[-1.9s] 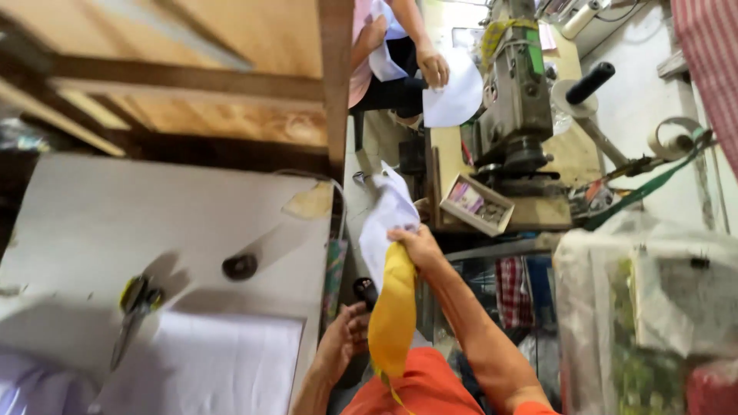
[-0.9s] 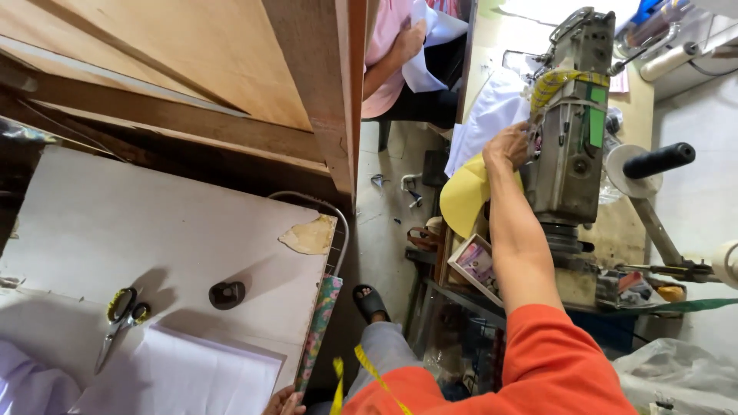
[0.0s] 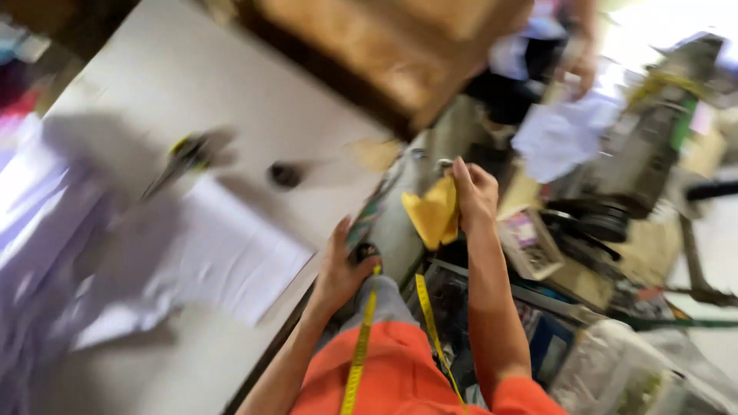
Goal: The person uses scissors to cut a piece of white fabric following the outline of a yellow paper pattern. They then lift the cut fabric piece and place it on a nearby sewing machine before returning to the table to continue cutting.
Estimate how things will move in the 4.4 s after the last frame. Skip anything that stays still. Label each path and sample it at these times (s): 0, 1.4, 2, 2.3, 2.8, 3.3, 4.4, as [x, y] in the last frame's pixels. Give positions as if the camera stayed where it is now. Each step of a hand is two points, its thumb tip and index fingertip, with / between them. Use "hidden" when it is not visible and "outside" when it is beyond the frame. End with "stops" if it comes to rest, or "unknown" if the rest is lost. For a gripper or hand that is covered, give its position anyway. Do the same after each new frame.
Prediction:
yellow paper pattern: [434, 213] [238, 314] [267, 288] [268, 279] [253, 258] [249, 259] [199, 240]
left hand: [379, 261]/[347, 222] [204, 365]/[201, 358] [208, 313]/[195, 317] [232, 305]/[233, 315] [229, 301]/[228, 301] [219, 300]/[216, 301] [211, 281]/[218, 267]
right hand: [452, 162]/[446, 174] [291, 320]/[297, 317] [321, 281]/[327, 284] [315, 265]/[324, 268] [294, 248]/[301, 243] [291, 247]/[302, 238] [246, 288]/[245, 287]

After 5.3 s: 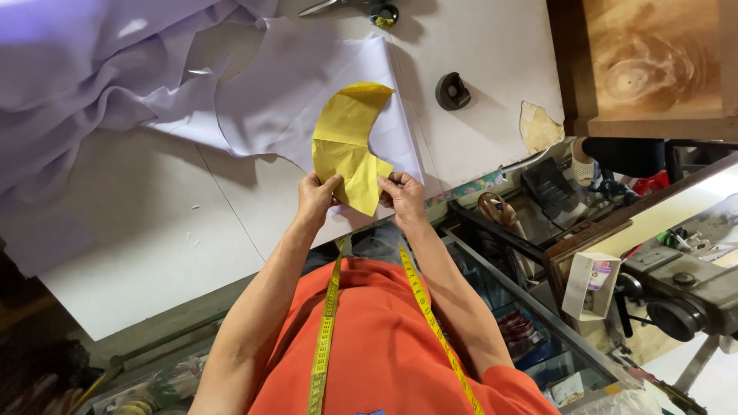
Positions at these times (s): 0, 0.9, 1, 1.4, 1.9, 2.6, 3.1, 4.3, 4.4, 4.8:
yellow paper pattern: [347, 144] [348, 127] [354, 110] [376, 122] [370, 134] [372, 138] [374, 136] [403, 127] [404, 141] [397, 184]
left hand: [339, 173]/[335, 171] [347, 164]/[344, 160] [348, 160]/[352, 156] [361, 164]/[356, 152] [344, 170]/[338, 161] [336, 174]/[330, 175] [333, 173]/[328, 170] [316, 213]/[310, 201] [319, 211]/[303, 191] [380, 213]/[373, 187]
right hand: [377, 177]/[386, 179] [349, 203]/[360, 157] [369, 174]/[368, 157] [384, 160]/[384, 164] [365, 186]/[370, 193] [369, 187]/[372, 199] [367, 191]/[372, 200] [428, 181]/[425, 175] [444, 184]/[438, 179] [428, 140]/[431, 146]

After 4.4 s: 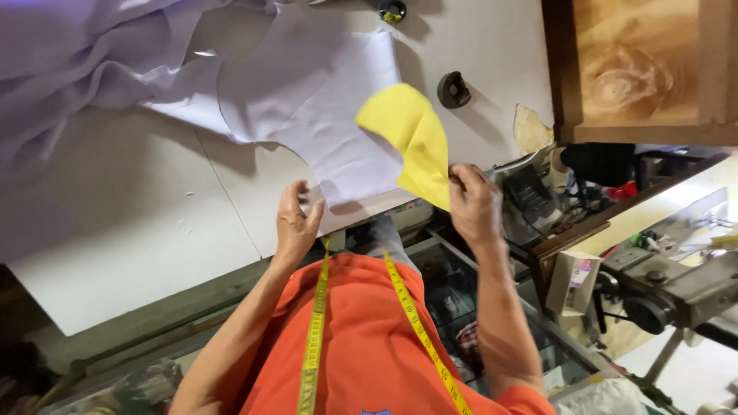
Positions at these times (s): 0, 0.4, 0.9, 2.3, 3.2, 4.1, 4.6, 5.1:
yellow paper pattern: [413, 136] [410, 176] [366, 129] [334, 163] [329, 139] [335, 146] [333, 139] [334, 137]
left hand: [323, 204]/[307, 183] [388, 205]/[382, 179] [361, 156]/[357, 154] [246, 74]/[237, 63] [338, 173]/[287, 175] [395, 193]/[381, 182] [403, 171]/[384, 151] [398, 164]/[384, 145]
right hand: [450, 179]/[445, 174] [445, 132]/[447, 138] [368, 64]/[353, 48] [355, 178]/[343, 142] [377, 130]/[371, 88] [379, 123]/[383, 107] [386, 117]/[388, 109] [395, 110]/[398, 105]

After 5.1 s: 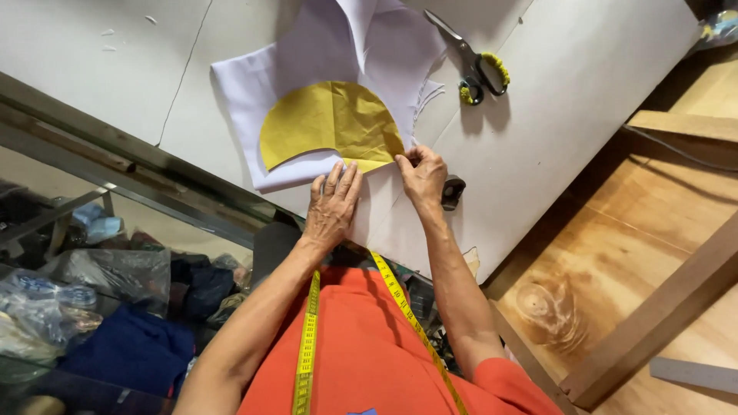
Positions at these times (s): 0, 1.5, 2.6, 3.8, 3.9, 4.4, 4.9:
left hand: [355, 197]/[361, 172] [354, 165]/[356, 170] [356, 166]/[356, 173] [362, 163]/[360, 169] [364, 166]/[360, 167] [376, 166]/[370, 155] [363, 160]/[366, 162]

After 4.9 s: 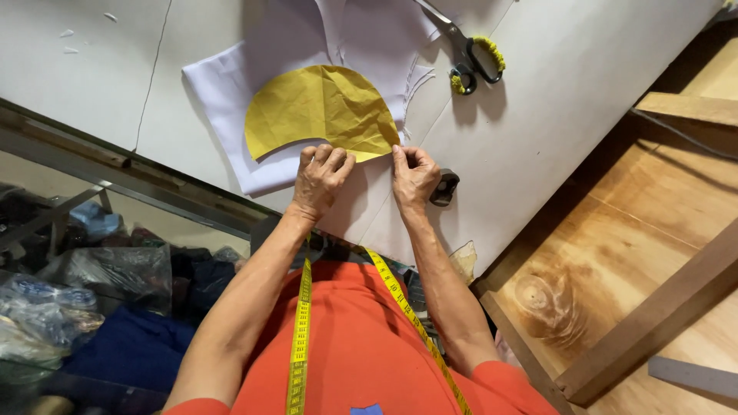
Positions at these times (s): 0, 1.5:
dark round metal weight: [444, 187] [428, 176]
left hand: [347, 158]/[351, 160] [357, 160]/[359, 132]
right hand: [396, 146]/[397, 152] [414, 160]/[423, 160]

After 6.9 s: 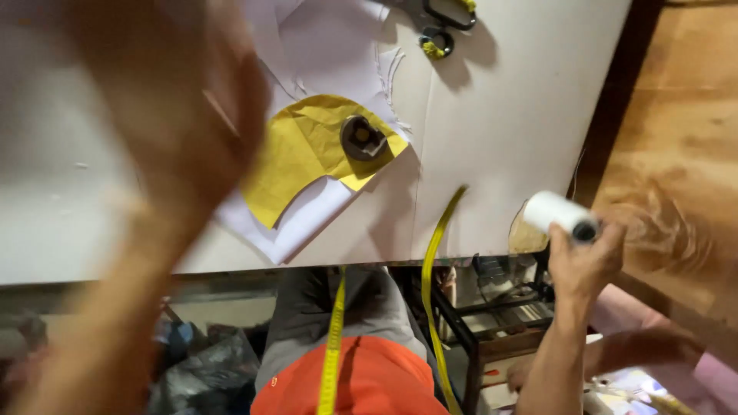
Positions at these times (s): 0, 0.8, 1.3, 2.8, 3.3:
black and yellow scissors: [434, 17] [434, 17] [434, 17] [437, 23] [480, 172]
white thread spool: [560, 218] [562, 344] [546, 349] hidden hidden
left hand: [261, 88]/[256, 76] [356, 225]/[358, 190] [358, 227]/[349, 192] [394, 193]/[381, 170] [393, 177]/[397, 146]
right hand: [561, 226]/[598, 221] [564, 352]/[591, 359] [542, 349]/[572, 354] [461, 48]/[461, 19] [486, 198]/[473, 166]

